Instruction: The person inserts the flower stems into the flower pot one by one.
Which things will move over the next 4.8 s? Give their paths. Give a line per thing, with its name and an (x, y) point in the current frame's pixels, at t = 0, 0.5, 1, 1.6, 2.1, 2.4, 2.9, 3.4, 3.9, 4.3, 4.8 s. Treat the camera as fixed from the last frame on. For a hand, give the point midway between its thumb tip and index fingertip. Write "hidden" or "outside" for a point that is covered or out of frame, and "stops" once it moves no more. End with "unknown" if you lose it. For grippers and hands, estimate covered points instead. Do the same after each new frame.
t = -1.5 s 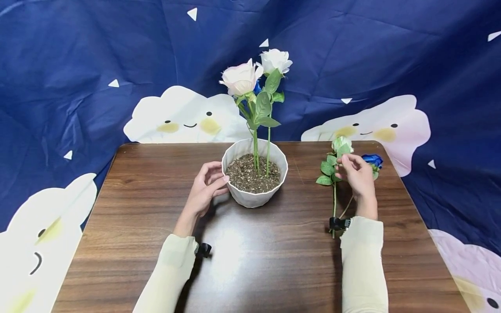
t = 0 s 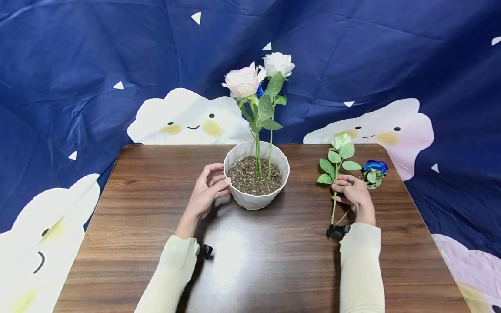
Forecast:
pale green rose: (337, 173) (344, 163) (350, 155) (351, 145) (351, 139) (347, 132) (342, 124) (332, 119) (319, 120) (306, 121) (294, 124)
right hand: (339, 180) (345, 169) (351, 160) (352, 151) (350, 145) (346, 139) (341, 131) (329, 129) (315, 133) (302, 136) (291, 140)

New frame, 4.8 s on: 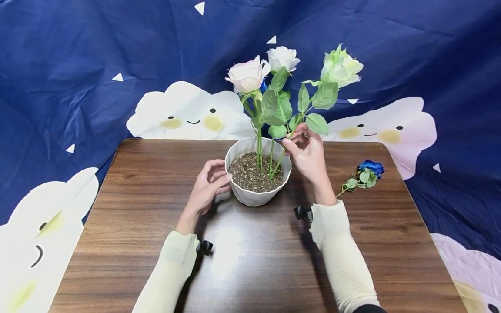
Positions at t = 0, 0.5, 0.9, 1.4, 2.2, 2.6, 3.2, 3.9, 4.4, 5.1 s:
pale green rose: (300, 121) (291, 124) (283, 127) (281, 124) (290, 130) (280, 126) (288, 123) stops
right hand: (294, 138) (287, 143) (281, 147) (279, 143) (286, 148) (279, 144) (286, 148) (333, 144) (358, 156) (353, 184)

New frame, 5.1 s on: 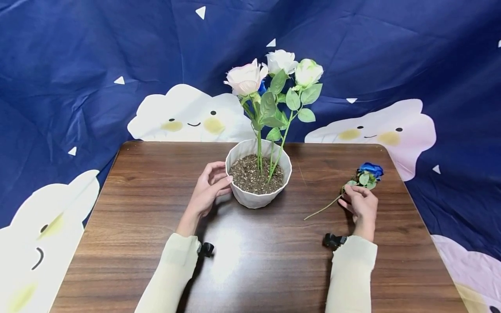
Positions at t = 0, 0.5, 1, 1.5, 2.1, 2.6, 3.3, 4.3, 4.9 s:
blue rose: (348, 189) (348, 188) (356, 174) (362, 156) (356, 138) (342, 124) (302, 123) (258, 134) (246, 139)
right hand: (353, 186) (346, 192) (354, 178) (359, 161) (353, 145) (336, 134) (296, 135) (257, 152) (249, 154)

